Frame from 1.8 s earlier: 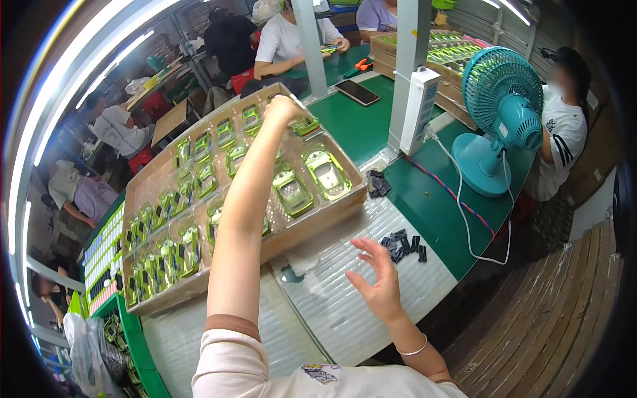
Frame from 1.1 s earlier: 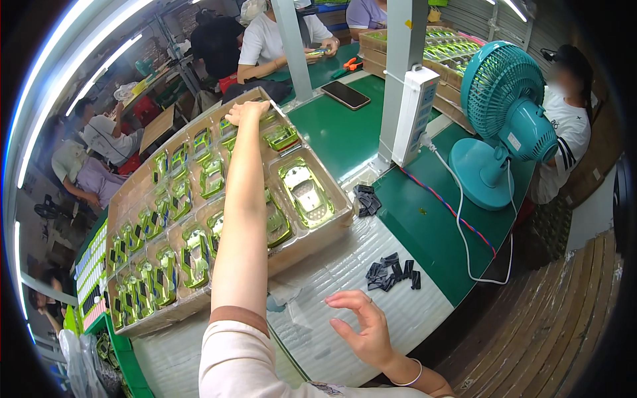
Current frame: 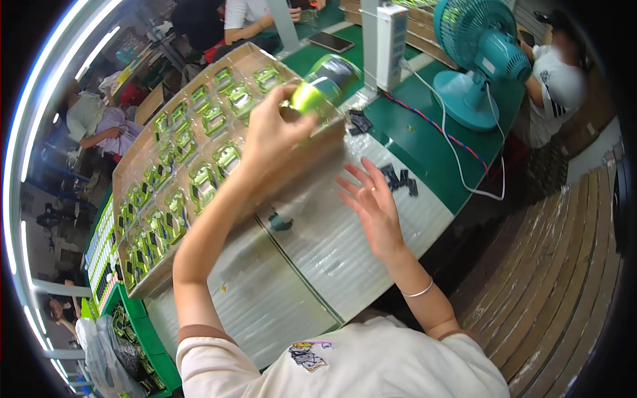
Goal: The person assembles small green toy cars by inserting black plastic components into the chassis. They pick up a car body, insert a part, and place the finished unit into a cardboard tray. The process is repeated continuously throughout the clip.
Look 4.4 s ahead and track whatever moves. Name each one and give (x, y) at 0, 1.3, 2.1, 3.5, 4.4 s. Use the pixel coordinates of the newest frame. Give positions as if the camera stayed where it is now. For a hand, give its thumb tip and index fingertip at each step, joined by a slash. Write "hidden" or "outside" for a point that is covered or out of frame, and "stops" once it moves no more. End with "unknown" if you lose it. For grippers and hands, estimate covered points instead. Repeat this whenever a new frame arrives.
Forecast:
green toy car body with black hood: (324, 85) (371, 245) (337, 276) (318, 257) (291, 245)
left hand: (309, 114)/(301, 96) (331, 248)/(337, 243) (321, 296)/(331, 289) (311, 241)/(302, 237) (307, 228)/(302, 218)
right hand: (363, 186)/(361, 162) (348, 266)/(383, 225) (327, 301)/(341, 265) (294, 281)/(324, 234) (316, 241)/(315, 222)

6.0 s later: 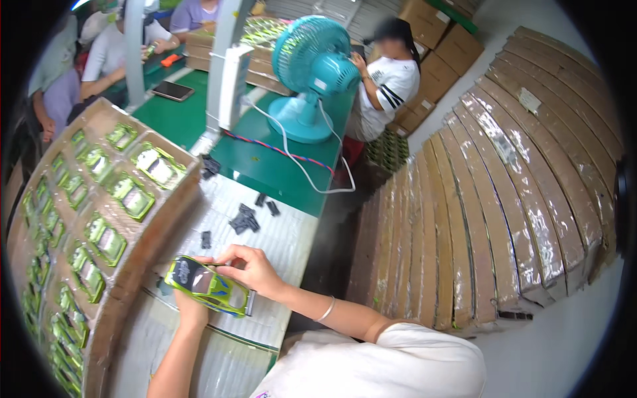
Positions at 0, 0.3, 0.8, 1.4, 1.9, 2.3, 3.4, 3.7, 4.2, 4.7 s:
green toy car body with black hood: (209, 286) (217, 279) (223, 273) (199, 287) (188, 284) (188, 283) (208, 297) (204, 293) (204, 295) (203, 289)
left hand: (209, 269)/(205, 262) (217, 264)/(214, 257) (219, 261)/(216, 255) (189, 265)/(190, 256) (185, 262)/(182, 250) (184, 263)/(181, 249) (208, 279)/(205, 273) (206, 275)/(201, 267) stops
right hand: (218, 270)/(218, 264) (225, 262)/(223, 257) (231, 258)/(231, 252) (212, 271)/(215, 266) (202, 270)/(205, 262) (201, 272)/(204, 263) (216, 279)/(221, 274) (216, 277)/(219, 269) (217, 277)/(220, 269) (219, 281)/(209, 255)

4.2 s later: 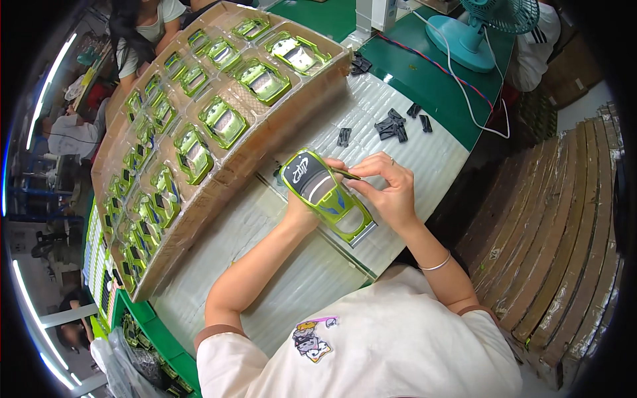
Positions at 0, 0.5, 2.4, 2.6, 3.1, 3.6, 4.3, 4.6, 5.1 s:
green toy car body with black hood: (326, 196) (328, 189) (361, 162) (393, 135) (376, 148) (358, 162) (361, 217) (391, 196) (390, 171)
small black plastic insert: hidden hidden hidden hidden hidden hidden hidden (390, 122) (362, 159)
right hand: (348, 181)/(355, 173) (350, 186)/(347, 155) (354, 178)/(350, 150) (377, 167)/(378, 143) (369, 168)/(360, 152) (353, 177)/(348, 152) (357, 256)/(342, 196) (399, 243)/(363, 164) (362, 204)/(377, 140)

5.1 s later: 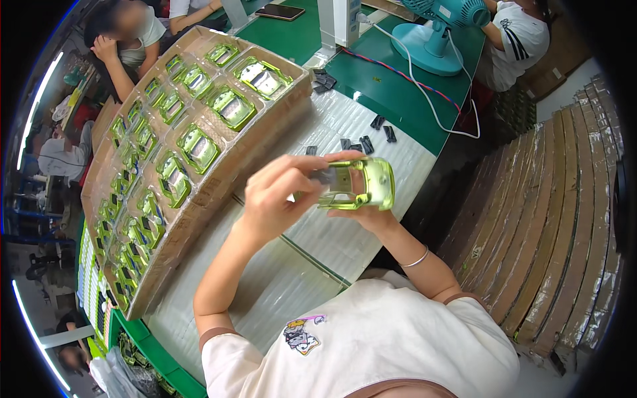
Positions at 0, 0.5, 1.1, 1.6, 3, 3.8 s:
green toy car body with black hood: (350, 184) (348, 191) (354, 171) (321, 200) (361, 167) (380, 160)
small black plastic insert: (321, 176) (286, 225) (274, 224) (309, 212) (293, 184) (298, 205)
left hand: (318, 181)/(309, 184) (286, 191)/(285, 185) (270, 230)/(268, 220) (294, 213)/(299, 205) (286, 192)/(287, 181) (327, 107)/(336, 99)
right hand: (326, 217)/(336, 156) (328, 220)/(350, 166) (329, 194)/(346, 141) (308, 229)/(314, 177) (345, 187)/(362, 146) (378, 166)/(381, 139)

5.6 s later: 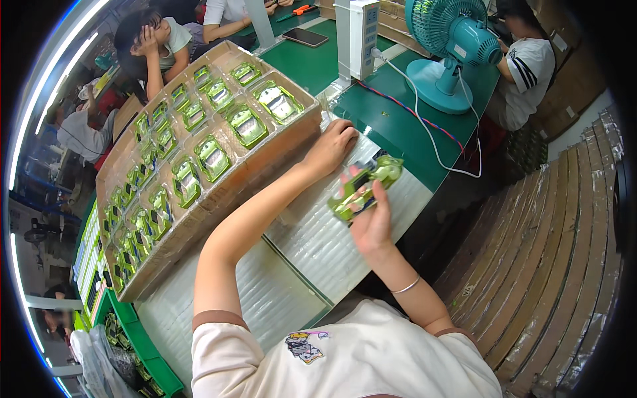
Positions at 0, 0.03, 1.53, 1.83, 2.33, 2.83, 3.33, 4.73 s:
green toy car body with black hood: (365, 187) (371, 186) (368, 216) (369, 212) (320, 245) (323, 248) stops
bunch of black plastic inserts: (348, 136) (348, 137) (305, 191) stops
small black plastic insert: hidden hidden (292, 219) (323, 214) (330, 257) stops
left hand: (356, 142)/(356, 133) (353, 144)/(354, 135) (302, 216)/(299, 212) (317, 222)/(316, 217) (309, 265)/(317, 253) (308, 269)/(322, 258) (308, 261)/(322, 254) (310, 261)/(324, 255)
right hand: (376, 182)/(358, 170) (386, 179)/(366, 166) (351, 238)/(377, 190) (348, 237)/(382, 192) (315, 263)/(320, 235) (316, 262)/(319, 233) (313, 265)/(317, 226) (316, 269)/(318, 223)

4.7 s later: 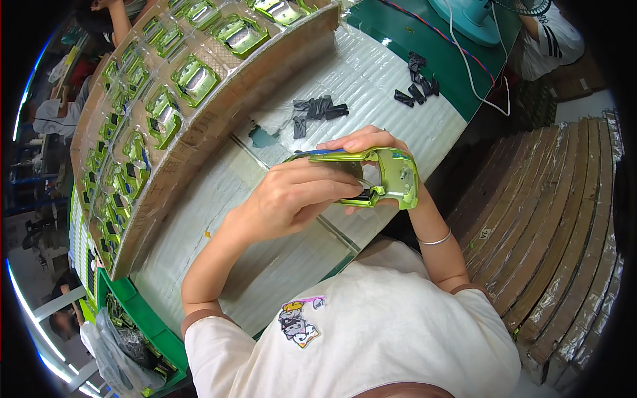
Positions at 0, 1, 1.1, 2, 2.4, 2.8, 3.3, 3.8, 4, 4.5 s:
green toy car body with black hood: (356, 177) (356, 178) (356, 178) (358, 173) (362, 184) (364, 167) (359, 167) (373, 172) (372, 177) (378, 181)
small black plastic insert: (364, 194) (365, 195) (364, 195) (368, 193) (372, 202) (368, 150) hidden hidden hidden hidden
left hand: (334, 198)/(355, 190) (333, 200)/(353, 192) (332, 200)/(353, 192) (345, 207)/(358, 191) (346, 211)/(359, 198) (345, 196)/(345, 159) (330, 165)/(334, 139) (349, 203)/(348, 148) (347, 204)/(348, 155) (350, 204)/(353, 155)

